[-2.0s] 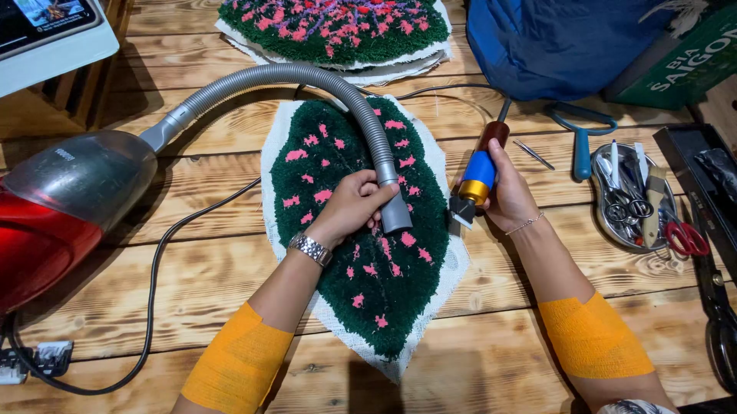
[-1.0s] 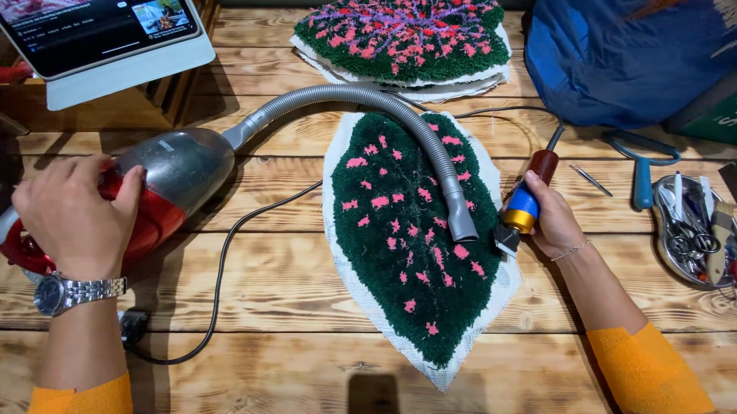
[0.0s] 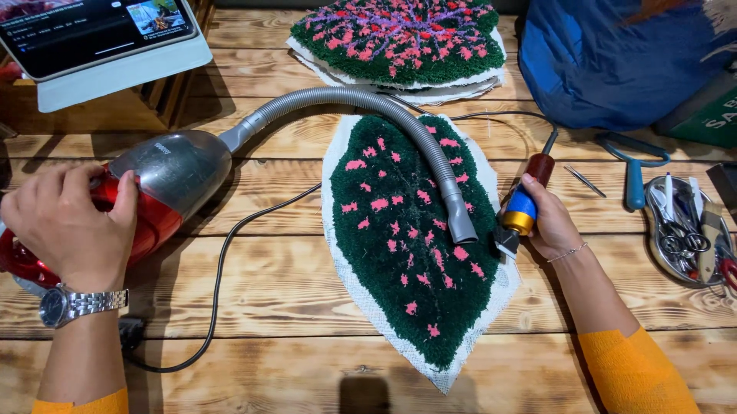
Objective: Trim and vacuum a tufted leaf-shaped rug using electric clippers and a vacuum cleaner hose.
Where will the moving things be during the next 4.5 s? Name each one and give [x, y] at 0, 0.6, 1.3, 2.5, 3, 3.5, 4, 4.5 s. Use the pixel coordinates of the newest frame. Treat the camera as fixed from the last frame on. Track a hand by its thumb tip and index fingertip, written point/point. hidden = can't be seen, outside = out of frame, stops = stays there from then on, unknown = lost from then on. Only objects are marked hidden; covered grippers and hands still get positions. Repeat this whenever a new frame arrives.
electric clippers with blue tape: [524, 202] [532, 222] [546, 272] [510, 175] [589, 187] [552, 168] [549, 161] [542, 174]
grey vacuum cleaner hose: [368, 99] [368, 99] [368, 99] [368, 99] [368, 99] [374, 99] [372, 80] [350, 100]
green leaf rug with pink spots: [417, 238] [417, 238] [418, 250] [420, 258] [415, 249] stops
left hand: [117, 193]/[96, 192] [297, 182]/[299, 177] [334, 191]/[326, 202] [424, 331]/[400, 338] [418, 310]/[399, 243] [479, 164]/[458, 185] [447, 188]/[442, 188] [440, 170]/[449, 176]
right hand: [527, 176]/[515, 192] [525, 195]/[517, 203] [530, 247]/[519, 262] [497, 152]/[488, 165] [601, 154]/[591, 167] [559, 138]/[555, 150] [553, 144]/[552, 145] [555, 165]/[530, 163]

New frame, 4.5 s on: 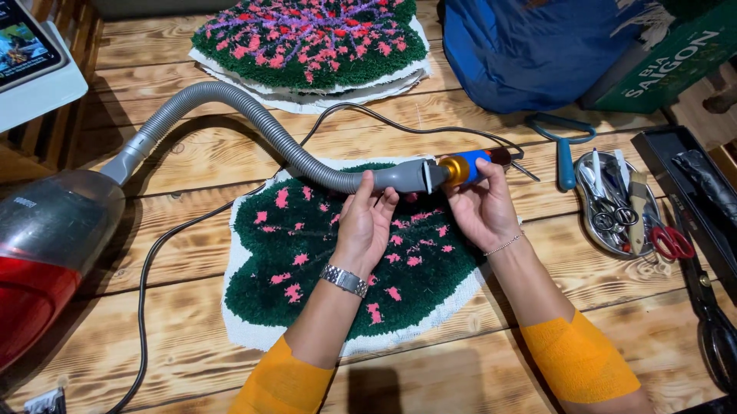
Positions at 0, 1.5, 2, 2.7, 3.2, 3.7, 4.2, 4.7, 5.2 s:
electric clippers with blue tape: [470, 167] [541, 178] [543, 174] [526, 174] [537, 175] [536, 168] [527, 163] [529, 162] [518, 154]
grey vacuum cleaner hose: [250, 108] [281, 100] [282, 98] [283, 92] stops
left hand: [367, 174]/[378, 178] [419, 177]/[409, 176] [418, 174]/[408, 173] [413, 172]/[406, 170] stops
right hand: [480, 157]/[458, 156] [528, 168]/[532, 175] [530, 165]/[534, 170] [508, 168]/[517, 172] [525, 165]/[533, 170] [523, 155]/[529, 164] [514, 151]/[521, 161] [517, 150]/[524, 159] [503, 146]/[510, 153]

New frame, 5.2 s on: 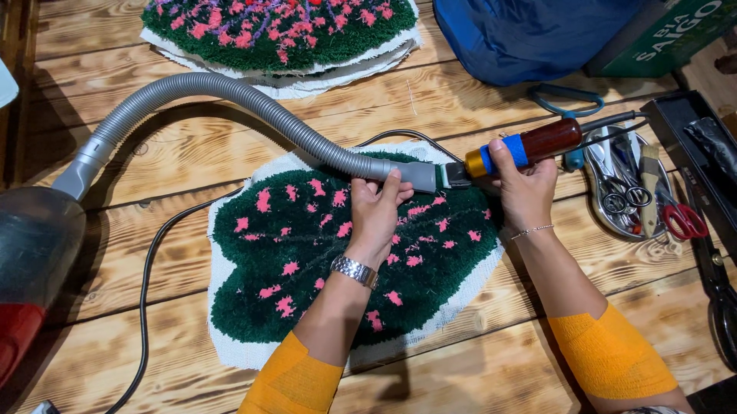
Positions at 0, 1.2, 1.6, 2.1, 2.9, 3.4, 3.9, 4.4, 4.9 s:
electric clippers with blue tape: [512, 152] [507, 152] [504, 148] [485, 150] [508, 165] [516, 164] [520, 160] [486, 160] [482, 160]
grey vacuum cleaner hose: [234, 90] [220, 83] [216, 85] [217, 85] [221, 85] [219, 84] [218, 85] [212, 71] [197, 71]
left hand: [397, 172]/[386, 168] [375, 171]/[369, 169] [375, 170]/[364, 166] [376, 171]/[362, 164] [377, 174]/[370, 170] [378, 173]/[369, 168] [379, 174]/[370, 169] [357, 169]/[353, 163] [341, 167]/[333, 161]
right hand: [496, 143]/[503, 149] [487, 146]/[504, 144] [480, 144]/[497, 142] [462, 147]/[485, 138] [486, 161]/[505, 154] [495, 160]/[510, 158] [501, 156]/[519, 151] [464, 160]/[483, 149] [461, 158]/[479, 151]

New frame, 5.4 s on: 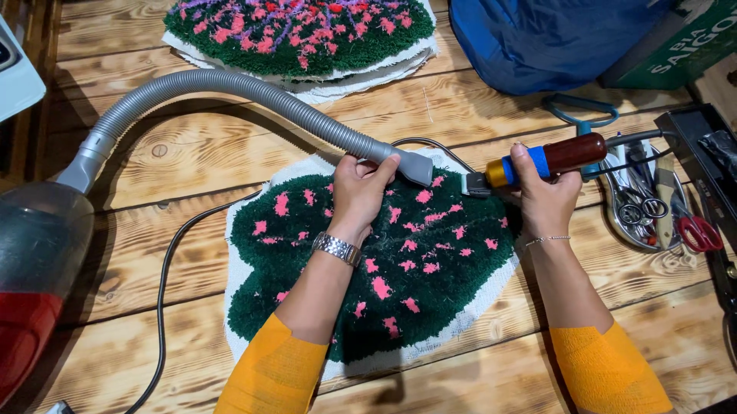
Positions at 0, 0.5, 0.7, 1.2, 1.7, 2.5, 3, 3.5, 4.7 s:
electric clippers with blue tape: [534, 164] [547, 161] [555, 162] [546, 169] [529, 156] [523, 149] [521, 148] [505, 143] [512, 163]
grey vacuum cleaner hose: [233, 83] [242, 89] [249, 90] [249, 84] [248, 81] [247, 75] [245, 77] [246, 55] [241, 84]
left hand: [395, 156]/[386, 153] [410, 158]/[402, 155] [418, 156]/[409, 153] [412, 151]/[403, 150] [408, 148]/[397, 145] [400, 143]/[388, 140] [396, 143]/[386, 140] [385, 135]/[375, 125] [388, 167]/[379, 163]
right hand: [518, 147]/[529, 155] [554, 144]/[545, 155] [554, 151]/[553, 158] [539, 156]/[541, 164] [525, 145]/[528, 147] [514, 137]/[518, 145] [513, 138]/[519, 140] [495, 134]/[503, 135] [502, 158]/[509, 161]

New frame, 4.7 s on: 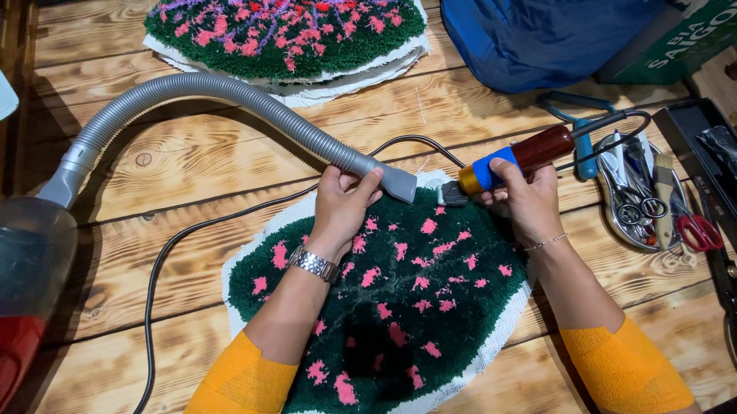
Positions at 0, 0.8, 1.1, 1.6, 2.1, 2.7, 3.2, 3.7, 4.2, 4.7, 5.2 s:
electric clippers with blue tape: [506, 164] [501, 168] [493, 164] [501, 167] [483, 161] [488, 161] [475, 152] [477, 154] [458, 152] [478, 158] [460, 157]
grey vacuum cleaner hose: [222, 89] [218, 83] [217, 82] [213, 79] [205, 77] [198, 75] [194, 74] [191, 72] [187, 72] stops
left hand: [379, 171]/[369, 167] [372, 172]/[364, 166] [371, 172]/[362, 163] [359, 167]/[349, 160] [359, 167]/[351, 161] [352, 163]/[345, 160] [354, 163]/[346, 159] [351, 164]/[343, 159] [350, 163]/[342, 158] [342, 168]/[336, 162] [338, 172]/[331, 165]
right hand: [496, 159]/[503, 163] [491, 161]/[496, 166] [485, 157]/[489, 161] [492, 160]/[497, 162] [475, 152]/[477, 157] [482, 150]/[483, 155] [471, 141]/[469, 145] [472, 144]/[471, 148] [456, 142]/[456, 146] [475, 151]/[475, 158] [452, 154]/[455, 155]

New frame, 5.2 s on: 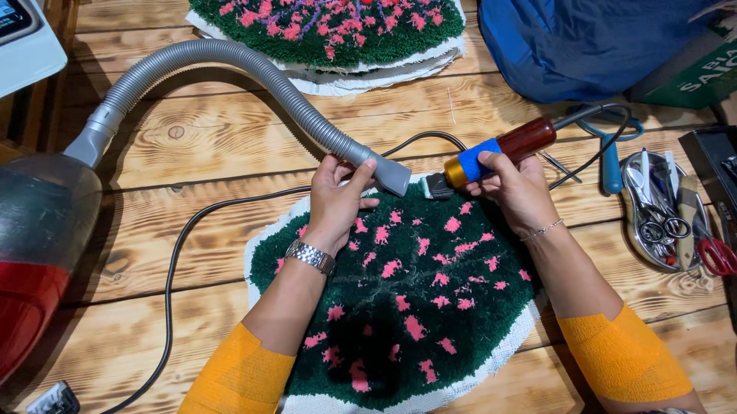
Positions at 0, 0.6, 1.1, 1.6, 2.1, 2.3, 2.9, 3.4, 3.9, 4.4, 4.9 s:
electric clippers with blue tape: [491, 158] [508, 175] [482, 172] [502, 170] [488, 163] [500, 164] [504, 156] [490, 155] [490, 153] [475, 150] [475, 152]
grey vacuum cleaner hose: [236, 54] [238, 57] [234, 57] [232, 56] [230, 55] [227, 55] [227, 58] stops
right hand: [484, 154]/[486, 155] [502, 175]/[504, 169] [474, 172]/[473, 173] [497, 165]/[499, 166] [481, 159]/[485, 164] [492, 158]/[500, 161] [501, 146]/[502, 155] [487, 142]/[489, 150] [484, 140]/[485, 148] [471, 139]/[469, 144] [472, 141]/[473, 144]

